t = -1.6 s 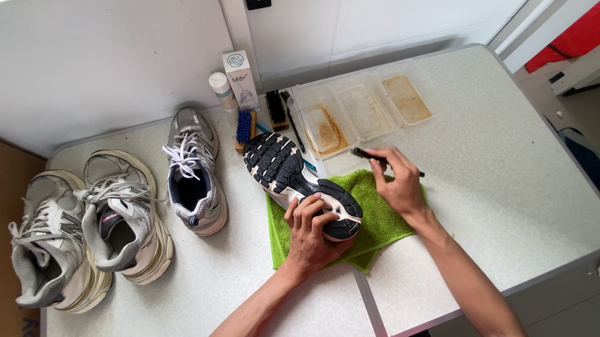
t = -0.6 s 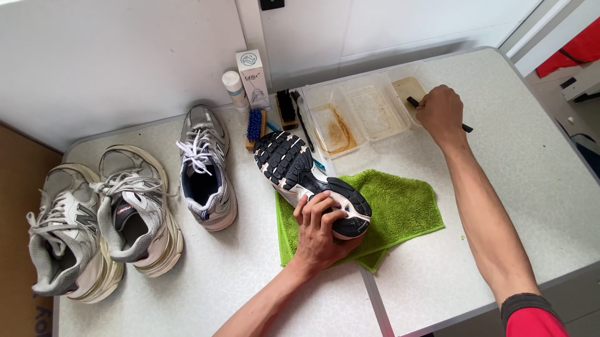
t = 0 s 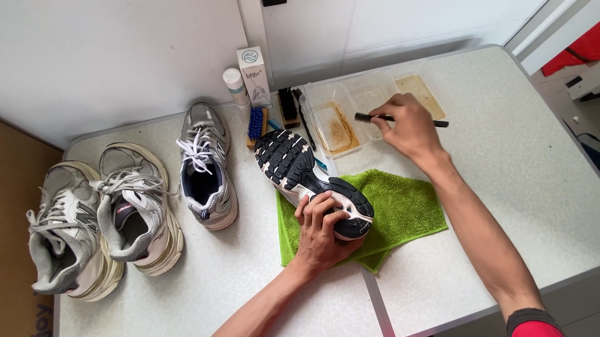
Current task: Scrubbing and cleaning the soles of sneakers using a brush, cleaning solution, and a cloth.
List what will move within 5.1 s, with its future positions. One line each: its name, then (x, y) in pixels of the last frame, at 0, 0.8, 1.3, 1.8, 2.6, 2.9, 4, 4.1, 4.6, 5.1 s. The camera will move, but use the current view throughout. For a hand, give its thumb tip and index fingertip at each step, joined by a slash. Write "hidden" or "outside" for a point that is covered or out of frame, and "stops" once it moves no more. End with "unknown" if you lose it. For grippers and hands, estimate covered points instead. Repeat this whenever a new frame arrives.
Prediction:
thin black-handled scrub brush: (401, 120) (399, 171) (398, 178) (404, 182) (407, 184) (408, 184) (410, 185) (410, 184) (411, 181) (458, 187)
right hand: (375, 120)/(375, 116) (371, 198)/(365, 194) (365, 217)/(366, 218) (372, 218)/(372, 217) (370, 219)/(374, 220) (372, 218)/(375, 219) (370, 215)/(376, 220) (370, 215)/(377, 218) (372, 212)/(377, 213) (416, 206)/(427, 172)

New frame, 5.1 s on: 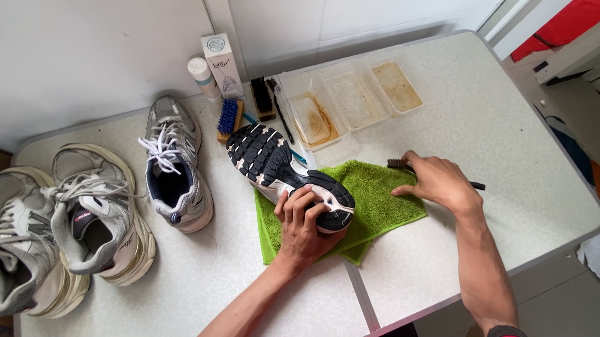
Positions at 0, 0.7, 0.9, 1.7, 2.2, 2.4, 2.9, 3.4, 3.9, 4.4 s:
thin black-handled scrub brush: (436, 175) (375, 215) (379, 216) (390, 200) (377, 211) (373, 209) (375, 213) (383, 213) stops
green microfiber cloth: (354, 209) (327, 210) (325, 209) (335, 209) (333, 211) (334, 210) (331, 210) (336, 211) stops
left hand: (349, 222)/(326, 206) (348, 227)/(317, 206) (347, 224)/(319, 206) (348, 225)/(325, 205) (348, 224)/(320, 204) (349, 224)/(314, 204) (349, 224)/(314, 213) (349, 224)/(315, 209) (350, 224)/(323, 205) (347, 223)/(332, 202)
right hand: (396, 196)/(406, 161) (339, 235)/(329, 220) (346, 226)/(336, 225) (360, 207)/(356, 197) (342, 227)/(331, 210) (342, 229)/(328, 213) (343, 215)/(341, 214) (346, 225)/(351, 215) (349, 217)/(344, 219) (358, 207)/(343, 209)

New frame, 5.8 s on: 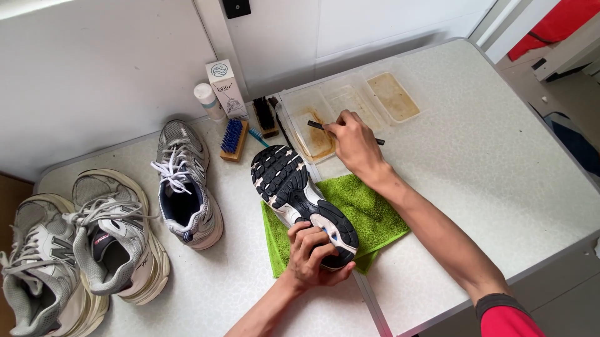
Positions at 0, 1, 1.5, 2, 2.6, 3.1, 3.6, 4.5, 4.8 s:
thin black-handled scrub brush: (346, 133) (376, 198) (364, 214) (368, 213) (367, 210) (373, 199) (354, 179) (366, 169) (364, 139)
left hand: (353, 263)/(334, 249) (318, 233)/(316, 204) (327, 235)/(315, 205) (324, 231)/(315, 204) (323, 230)/(315, 204) (324, 230)/(316, 203) (322, 230)/(315, 204) stops
right hand: (339, 135)/(326, 124) (349, 210)/(339, 199) (352, 218)/(356, 220) (356, 214)/(358, 215) (354, 218)/(353, 216) (351, 213)/(355, 212) (332, 199)/(342, 199) (342, 182)/(348, 189) (348, 141)/(341, 142)

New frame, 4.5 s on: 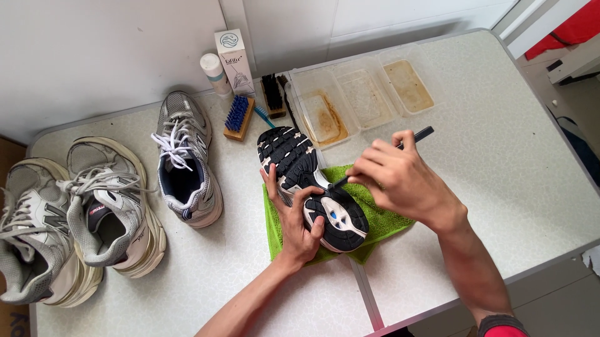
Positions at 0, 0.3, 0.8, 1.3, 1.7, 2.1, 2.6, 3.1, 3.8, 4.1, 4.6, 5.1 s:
thin black-handled scrub brush: (380, 161) (377, 129) (383, 130) (368, 166) (367, 174) (351, 162) (331, 158) (326, 175) (336, 178) (347, 163) (353, 169) (354, 171)
left hand: (327, 219)/(321, 192) (324, 219)/(319, 192) (327, 219)/(322, 192) (321, 215)/(320, 191) (322, 216)/(321, 190) (299, 208)/(280, 180) (301, 198)/(255, 169) (298, 201)/(257, 165) (307, 197)/(264, 161) stops
right hand: (352, 172)/(359, 179) (359, 129)/(352, 130) (360, 131)/(357, 127) (349, 192)/(345, 191) (343, 197)/(347, 201) (338, 182)/(342, 195) (324, 179)/(328, 185) (320, 202)/(329, 201) (339, 198)/(336, 210) (338, 183)/(338, 194) (334, 192)/(341, 198) (341, 193)/(342, 199)

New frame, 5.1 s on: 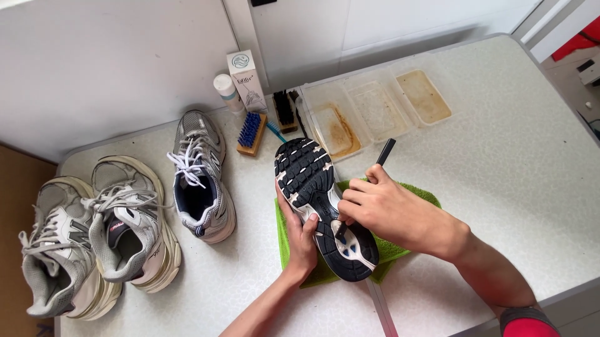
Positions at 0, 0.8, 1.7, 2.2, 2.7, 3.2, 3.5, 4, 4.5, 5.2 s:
thin black-handled scrub brush: (366, 187) (368, 188) (352, 178) (352, 185) (357, 177) (355, 181) (359, 176) (359, 188) (362, 189) (358, 194)
right hand: (353, 210)/(353, 216) (348, 211)/(354, 217) (345, 199)/(348, 216) (338, 216)/(349, 219) (339, 209)/(351, 211) (336, 212)/(348, 217) (334, 211)/(348, 213) (340, 225)/(354, 223) (341, 228)/(357, 224) (341, 234)/(354, 229)

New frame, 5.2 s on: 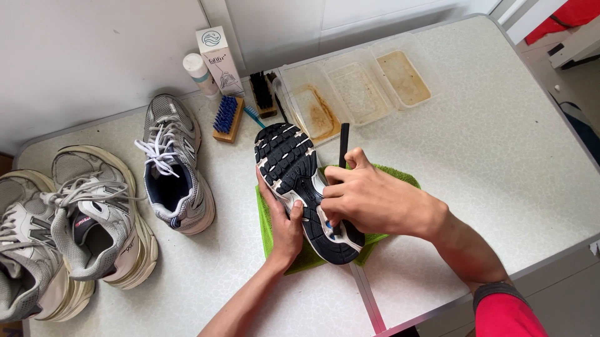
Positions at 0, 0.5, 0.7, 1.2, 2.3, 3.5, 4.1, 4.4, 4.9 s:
thin black-handled scrub brush: (340, 179) (335, 176) (335, 165) (327, 173) (359, 104) (334, 174) (328, 174) (327, 183) (330, 181)
right hand: (324, 219)/(337, 214) (323, 218)/(329, 213) (317, 210)/(329, 203) (316, 221)/(328, 207) (334, 111)/(329, 113) (323, 200)/(331, 212) (318, 204)/(330, 213) (322, 212)/(332, 222) (320, 212)/(332, 223)

